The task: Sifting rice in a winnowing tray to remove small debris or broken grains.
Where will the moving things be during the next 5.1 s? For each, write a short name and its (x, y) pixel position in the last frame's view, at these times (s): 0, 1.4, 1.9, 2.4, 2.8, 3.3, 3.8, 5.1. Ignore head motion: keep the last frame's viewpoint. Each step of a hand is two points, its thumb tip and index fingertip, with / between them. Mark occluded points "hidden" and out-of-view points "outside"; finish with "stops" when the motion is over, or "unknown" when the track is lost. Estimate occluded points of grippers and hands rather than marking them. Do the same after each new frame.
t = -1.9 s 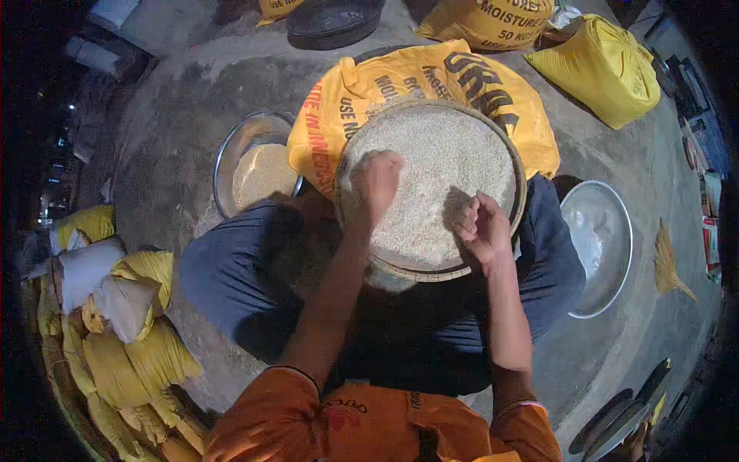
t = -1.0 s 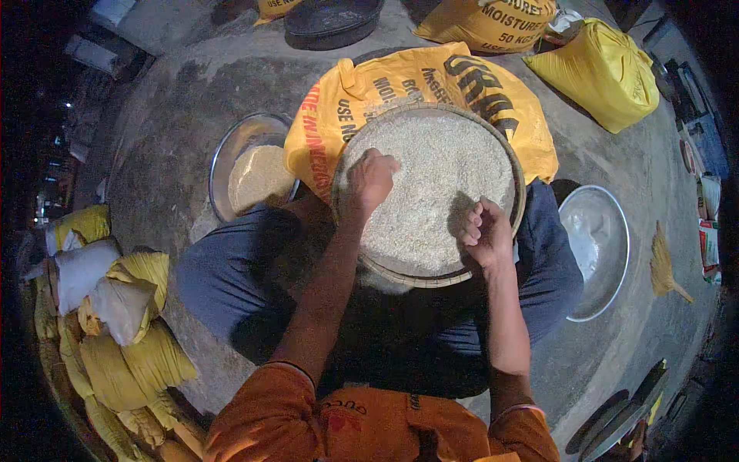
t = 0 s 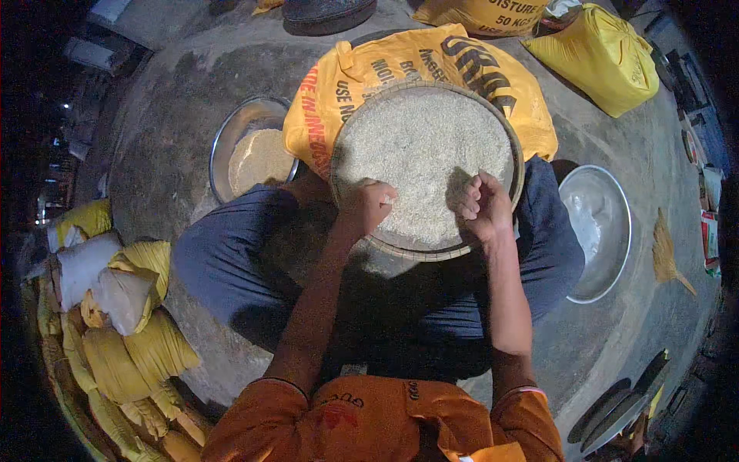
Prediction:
left hand: (388, 205)/(392, 197) (372, 186)/(369, 189) (389, 165)/(387, 166) (403, 148)/(402, 148) (401, 150)/(399, 150) (406, 156)/(414, 162) (441, 175)/(448, 179) (443, 189)/(441, 181)
right hand: (483, 173)/(482, 185) (478, 174)/(477, 186) (478, 174)/(478, 188) (476, 176)/(476, 188) (474, 175)/(474, 188) (474, 174)/(471, 187) (463, 175)/(461, 174) (502, 162)/(497, 175)

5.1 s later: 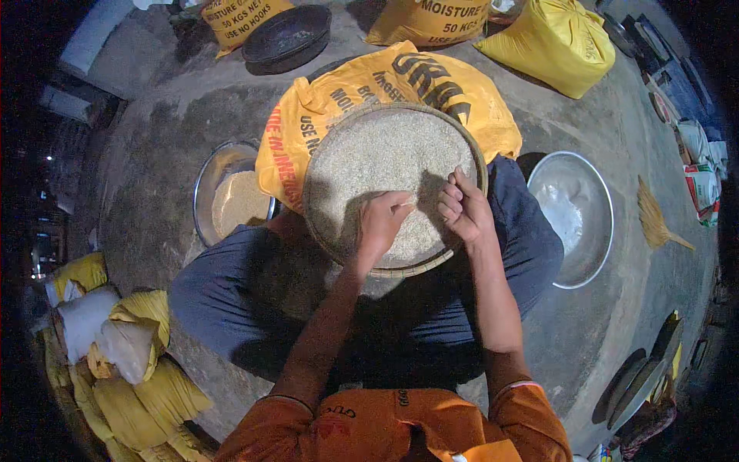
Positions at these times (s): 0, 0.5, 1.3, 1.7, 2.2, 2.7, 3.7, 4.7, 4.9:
round woven winnowing tray of rice: (395, 188) (395, 188) (395, 188) (395, 188) (395, 188) (395, 188) (396, 190) (374, 170) (371, 153)
left hand: (409, 206)/(406, 198) (417, 212)/(417, 206) (439, 206)/(441, 207) (364, 264)/(368, 247) (299, 252)/(302, 233) (297, 280)/(302, 250) (328, 228)/(323, 221) (286, 205)/(290, 199) (287, 184)/(294, 180)
right hand: (462, 169)/(458, 183) (470, 169)/(468, 179) (469, 171)/(464, 178) (453, 180)/(446, 184) (399, 149)/(393, 160) (329, 4)/(340, 15) (472, 159)/(476, 161) (458, 159)/(460, 163) (460, 154)/(466, 156)

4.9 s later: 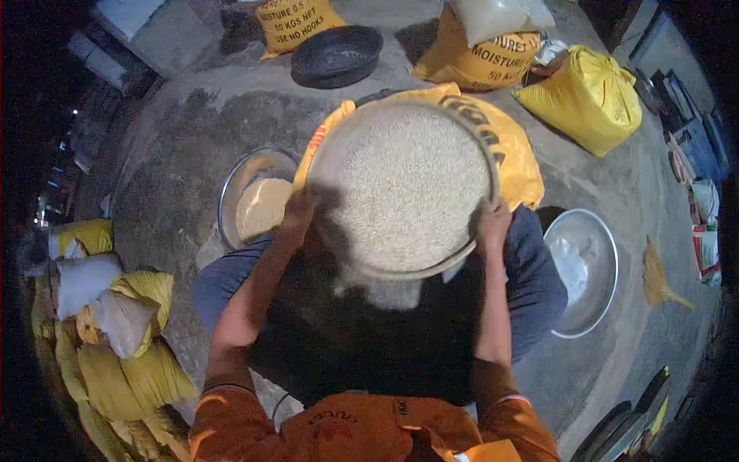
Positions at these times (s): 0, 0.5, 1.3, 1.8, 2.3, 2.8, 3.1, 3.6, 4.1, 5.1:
round woven winnowing tray of rice: (403, 188) (421, 196) (420, 218) stops
left hand: (320, 205)/(327, 201) (327, 211)/(327, 209) (343, 236)/(345, 238) (367, 212)/(366, 208) (393, 203)/(395, 195) (394, 203)/(395, 196) (391, 205)/(390, 205) (378, 207)/(376, 203) (437, 219)/(434, 217) (425, 191)/(423, 190)
right hand: (484, 201)/(489, 203) (496, 206)/(499, 208) (495, 221)/(495, 222) (495, 224)/(495, 224) (495, 227)/(498, 226) (494, 224)/(498, 223) (495, 222)/(503, 221) (498, 207)/(505, 200) (449, 214)/(440, 215) (469, 210)/(460, 211)

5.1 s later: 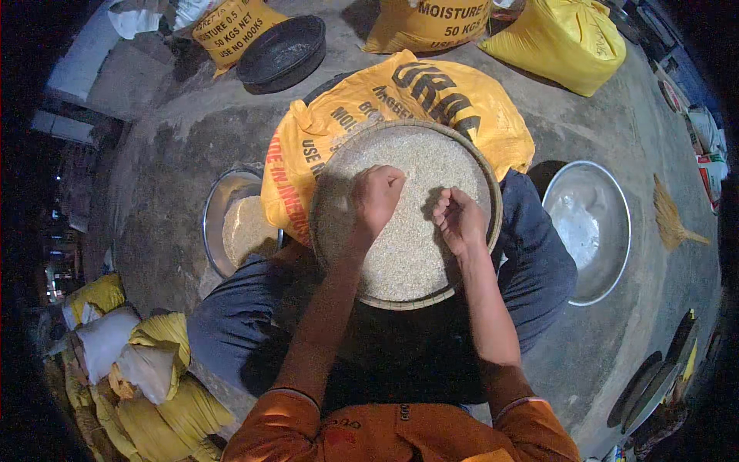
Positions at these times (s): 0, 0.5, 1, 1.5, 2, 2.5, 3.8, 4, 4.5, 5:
left hand: (401, 178)/(398, 176) (414, 191)/(414, 190) (408, 181)/(408, 178) (395, 181)/(393, 184) (404, 182)/(404, 178) (389, 184)/(388, 185) (384, 146)/(384, 146) (385, 148)/(383, 150) (374, 156)/(375, 157) (427, 186)/(425, 186)

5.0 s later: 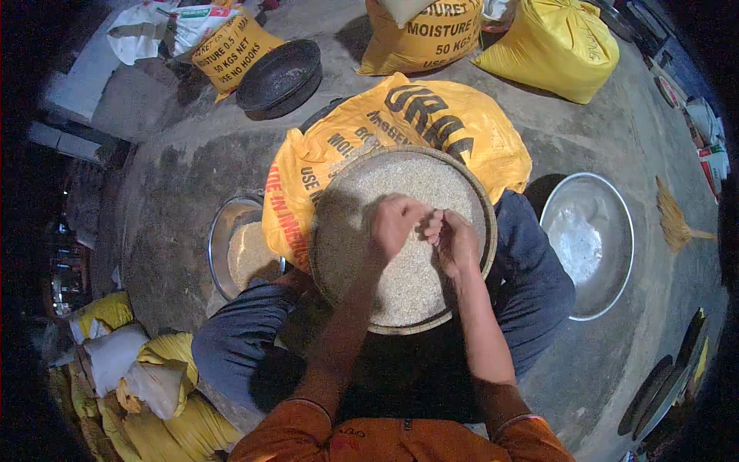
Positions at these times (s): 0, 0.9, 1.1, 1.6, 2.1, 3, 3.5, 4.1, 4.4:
left hand: (422, 212)/(421, 212) (403, 180)/(404, 180) (403, 191)/(403, 190) (449, 205)/(443, 204) (446, 170)/(443, 170) (435, 216)/(430, 217) (378, 240)/(376, 238) (368, 265)/(366, 262) (383, 270)/(381, 266)
right hand: (448, 212)/(436, 214) (451, 210)/(441, 212) (451, 210)/(440, 213) (461, 209)/(449, 209) (468, 209)/(457, 209) (457, 210)/(447, 212) (439, 237)/(429, 241) (450, 253)/(439, 260) (447, 253)/(436, 258)

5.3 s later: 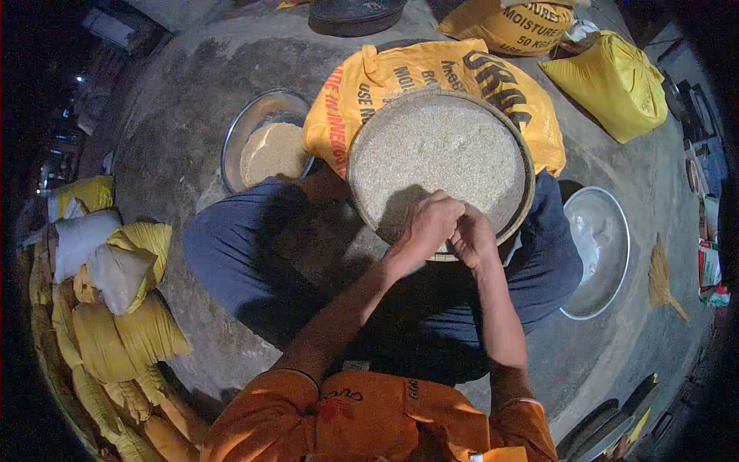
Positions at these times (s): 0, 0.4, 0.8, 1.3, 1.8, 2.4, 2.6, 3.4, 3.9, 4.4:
left hand: (458, 212)/(458, 213) (416, 179)/(416, 178) (424, 182)/(422, 181) (410, 170)/(408, 169) (437, 181)/(441, 184) (447, 194)/(450, 194) (450, 197)/(449, 196) (370, 148)/(366, 149) (365, 153)/(365, 150) (380, 152)/(383, 159)
right hand: (463, 203)/(451, 203) (474, 200)/(465, 203) (475, 200)/(465, 203) (472, 200)/(463, 202) (466, 201)/(458, 200) (462, 201)/(455, 199) (460, 202)/(453, 201) (470, 212)/(468, 204) stops

